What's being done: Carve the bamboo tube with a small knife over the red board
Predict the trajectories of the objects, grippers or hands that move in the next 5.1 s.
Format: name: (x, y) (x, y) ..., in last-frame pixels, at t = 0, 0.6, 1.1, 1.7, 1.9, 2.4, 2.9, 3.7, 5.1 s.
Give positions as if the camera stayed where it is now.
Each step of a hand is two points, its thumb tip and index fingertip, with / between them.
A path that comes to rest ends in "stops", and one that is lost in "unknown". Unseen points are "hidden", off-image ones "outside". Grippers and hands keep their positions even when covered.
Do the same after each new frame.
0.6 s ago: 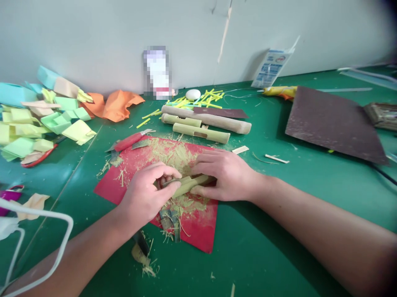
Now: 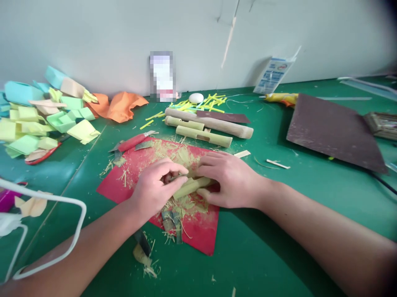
slotted green bamboo tube: (193, 186) (189, 176) (190, 178) (190, 180) (190, 181) (188, 179) stops
small dark blade: (180, 175) (161, 171) (169, 174) (169, 174) (169, 174) (166, 172) (165, 172) (164, 166) (164, 164)
left hand: (182, 177)/(184, 172) (163, 168)/(171, 167) (178, 176)/(179, 169) (176, 174)/(180, 168) (175, 172)/(179, 167) (173, 169)/(177, 165) (172, 169)/(175, 164) (173, 168)/(171, 163) (170, 165)/(172, 161)
right hand: (201, 189)/(196, 181) (196, 181)/(200, 177) (195, 187)/(200, 182) (191, 195)/(198, 187) (196, 198)/(199, 189) (193, 190)/(195, 183) stops

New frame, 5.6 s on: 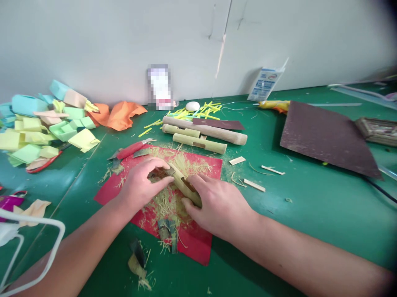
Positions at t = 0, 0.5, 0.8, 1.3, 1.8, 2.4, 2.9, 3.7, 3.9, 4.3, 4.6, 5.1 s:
slotted green bamboo tube: (184, 184) (188, 192) (192, 189) (192, 189) (192, 189) (183, 186) (182, 185) (184, 185) (183, 185) (184, 186) (183, 185) (180, 184)
small dark blade: (163, 172) (174, 174) (180, 184) (181, 189) (183, 195) (162, 169) (162, 167) (168, 174) (167, 173) (167, 174) hidden hidden
left hand: (171, 176)/(169, 168) (169, 179)/(172, 172) (175, 188)/(181, 180) (175, 188)/(181, 181) (183, 197)/(187, 183) (162, 166)/(163, 167) (162, 169)/(163, 166) (166, 176)/(171, 173) (166, 175)/(170, 173) (165, 175)/(170, 173) (166, 175)/(171, 175) (168, 176)/(171, 177)
right hand: (190, 197)/(192, 191) (182, 194)/(183, 178) (186, 191)/(183, 183) (186, 194)/(188, 194) (192, 196)/(189, 187) (184, 196)/(193, 185) (186, 199)/(195, 193) (195, 198)/(196, 195) stops

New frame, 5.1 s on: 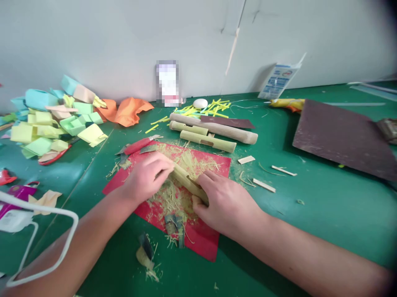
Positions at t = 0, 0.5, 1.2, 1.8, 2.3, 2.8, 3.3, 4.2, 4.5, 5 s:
left hand: (176, 173)/(180, 174) (176, 175)/(181, 176) (177, 176)/(181, 178) (177, 176)/(182, 178) (180, 180)/(185, 181) (182, 181)/(187, 183) (180, 177)/(183, 178) (170, 167)/(174, 165) (171, 168)/(175, 164) (172, 169)/(177, 168)

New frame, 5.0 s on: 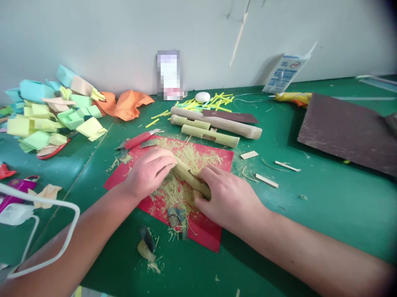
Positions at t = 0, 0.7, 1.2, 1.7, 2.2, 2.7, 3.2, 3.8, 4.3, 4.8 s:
small dark blade: (173, 165) hidden hidden hidden hidden hidden hidden hidden hidden (163, 151)
left hand: (173, 163)/(179, 162) (176, 164)/(181, 164) (177, 163)/(181, 164) (176, 163)/(180, 164) (175, 163)/(178, 164) (175, 161)/(177, 164) (175, 161)/(177, 163) (175, 161)/(177, 163) (175, 162)/(177, 164) (159, 149)/(162, 150)

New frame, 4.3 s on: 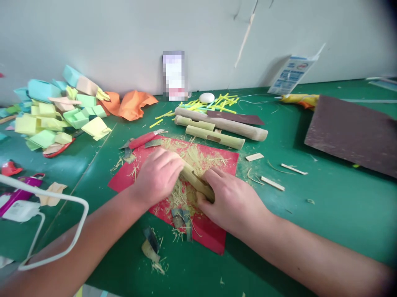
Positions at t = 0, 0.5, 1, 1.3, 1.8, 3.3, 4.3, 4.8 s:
small dark blade: hidden (167, 151) (172, 160) (174, 164) (171, 160) (170, 161) (179, 169) (171, 160)
left hand: (179, 162)/(180, 164) (163, 149)/(165, 151) (175, 159)/(178, 159) (175, 166)/(179, 160) (173, 162)/(173, 161) (176, 163)/(175, 166) (176, 165)/(175, 168) (170, 161)/(170, 161)

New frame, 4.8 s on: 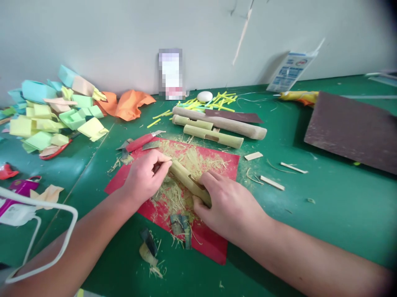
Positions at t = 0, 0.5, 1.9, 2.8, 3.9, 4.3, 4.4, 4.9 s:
slotted green bamboo tube: (190, 181) (191, 182) (191, 183) (192, 184) (194, 186) (201, 178) (200, 178) (195, 176)
small dark blade: (169, 161) (179, 170) (185, 173) (187, 173) (188, 176) (184, 168) stops
left hand: (168, 162)/(168, 162) (179, 171)/(178, 174) (188, 178)/(186, 183) (188, 181)/(188, 184) (185, 176)/(187, 177) (183, 172)/(185, 170) stops
right hand: (201, 197)/(203, 193) (202, 196)/(203, 194) (201, 196)/(204, 194) (198, 194)/(199, 192) (198, 196)/(202, 191) (211, 188)/(211, 183) (208, 189)/(210, 182) (202, 192)/(210, 190)

